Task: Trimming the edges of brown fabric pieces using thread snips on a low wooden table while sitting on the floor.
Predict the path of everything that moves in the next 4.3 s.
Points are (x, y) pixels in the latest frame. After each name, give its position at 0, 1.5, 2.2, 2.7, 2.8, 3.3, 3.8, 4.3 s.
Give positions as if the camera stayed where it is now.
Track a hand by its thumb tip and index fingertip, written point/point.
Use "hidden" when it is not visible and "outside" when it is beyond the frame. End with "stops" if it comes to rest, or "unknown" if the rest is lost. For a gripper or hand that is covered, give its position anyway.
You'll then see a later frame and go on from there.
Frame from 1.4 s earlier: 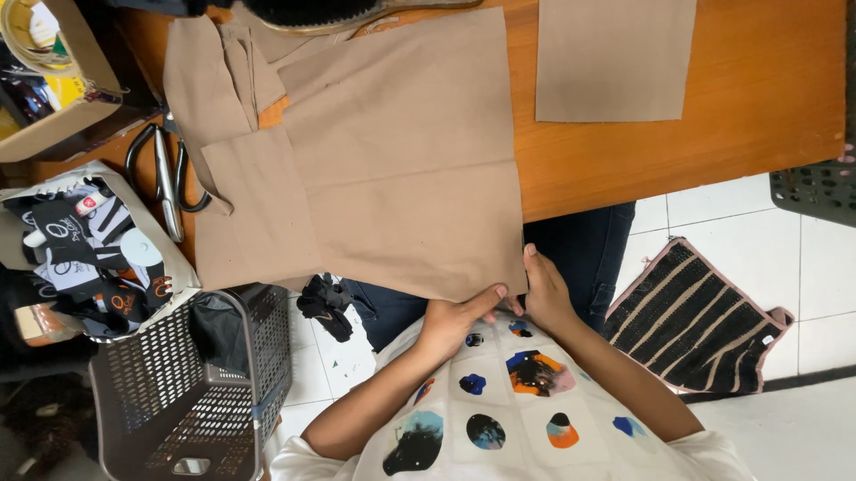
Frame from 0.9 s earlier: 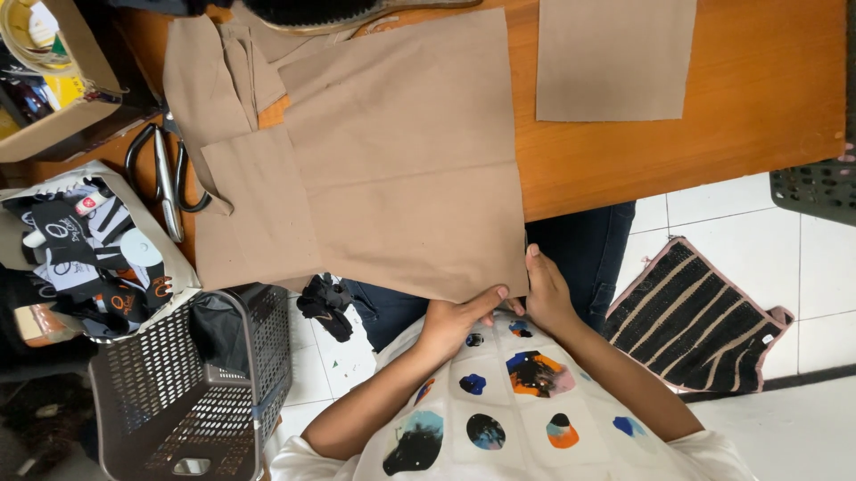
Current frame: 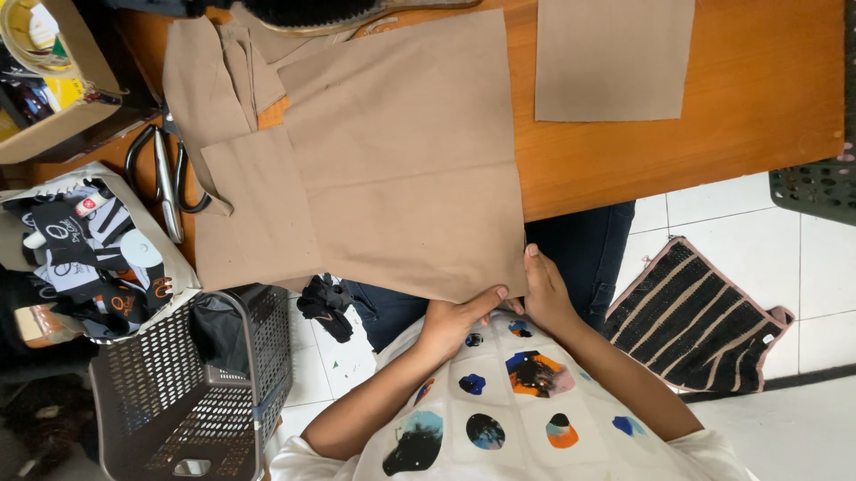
large brown fabric piece: (388, 174) (389, 176) (384, 180) (373, 191) (372, 195) (363, 188) (353, 176) (349, 175)
black thread snips: hidden (526, 240) (566, 239) (555, 249) (522, 241) (529, 220) (561, 204) (524, 192)
left hand: (519, 284)/(510, 303) (508, 290)/(498, 306) (503, 297)/(493, 304) (495, 309)/(491, 304) (491, 313)/(488, 307) (493, 360)/(507, 333) (486, 208)/(482, 146) (490, 212)/(475, 133)
right hand: (540, 248)/(513, 277) (537, 244)/(510, 278) (541, 243)/(533, 246) (532, 230)/(530, 226) (516, 228)/(508, 212) (530, 223)/(514, 190) (559, 200)/(536, 173) (521, 182)/(487, 159)

